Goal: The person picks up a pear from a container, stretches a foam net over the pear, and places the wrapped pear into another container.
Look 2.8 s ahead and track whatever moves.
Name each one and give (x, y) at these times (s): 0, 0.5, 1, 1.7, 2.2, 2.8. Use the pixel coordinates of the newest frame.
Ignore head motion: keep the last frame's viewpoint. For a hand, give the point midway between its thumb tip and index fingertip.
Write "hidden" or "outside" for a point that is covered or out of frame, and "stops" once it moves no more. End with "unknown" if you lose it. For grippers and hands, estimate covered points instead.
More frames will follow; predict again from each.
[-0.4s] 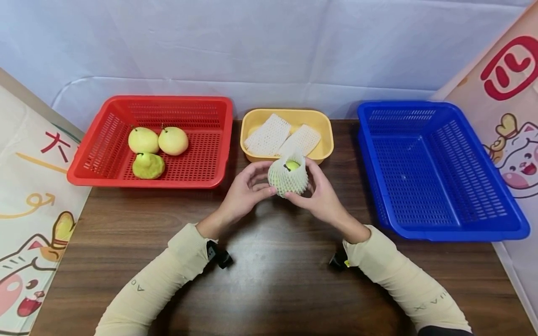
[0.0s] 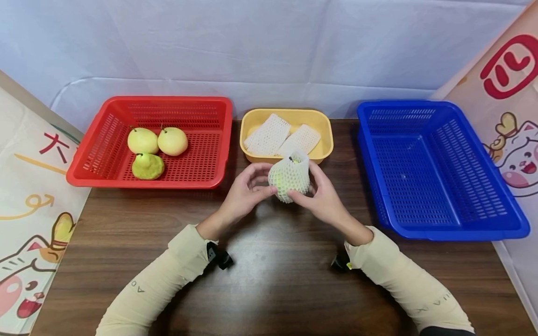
pear wrapped in white foam net: (289, 177) (309, 180) (378, 150) (425, 109) (438, 95) (415, 107)
left hand: (280, 177) (277, 169) (303, 166) (379, 190) (391, 199) (391, 201)
right hand: (298, 175) (321, 177) (386, 147) (435, 104) (447, 93) (422, 109)

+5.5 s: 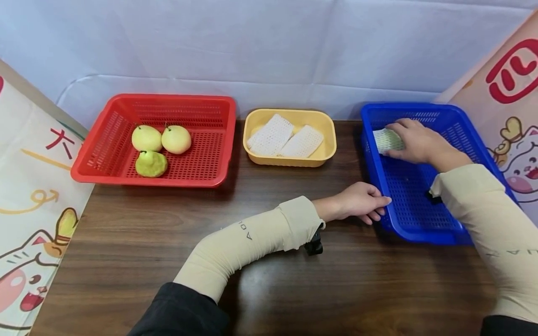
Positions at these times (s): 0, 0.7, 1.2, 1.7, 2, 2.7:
left hand: (392, 205) (383, 198) (357, 185) (290, 169) (239, 177) (187, 185)
right hand: (391, 140) (399, 123) (390, 114) (372, 116) (363, 114) (287, 93)

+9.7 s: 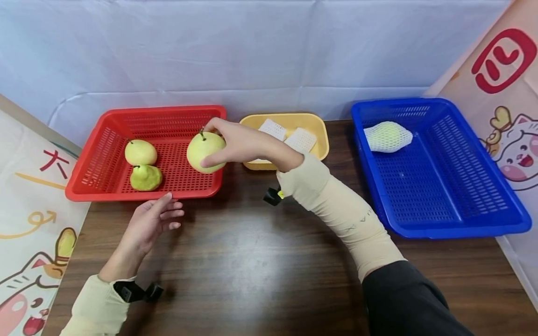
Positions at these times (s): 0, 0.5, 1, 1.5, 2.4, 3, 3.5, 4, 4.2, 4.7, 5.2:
round yellow pear: (207, 152) (230, 167) (250, 187) (264, 195) (278, 205) (284, 212) (285, 207) (286, 199) stops
left hand: (183, 198) (212, 214) (236, 194) (259, 193) (275, 207) (283, 211) (284, 206) (285, 199) stops
right hand: (209, 150) (232, 165) (253, 185) (268, 192) (288, 205) (293, 209) (294, 206) (295, 198) (296, 198) (296, 198) (305, 201)

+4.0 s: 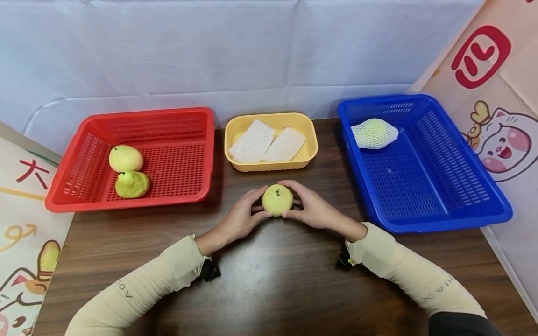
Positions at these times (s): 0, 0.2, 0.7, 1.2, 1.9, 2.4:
right hand: (286, 198) (286, 198) (287, 198) (296, 201) (314, 158) unknown

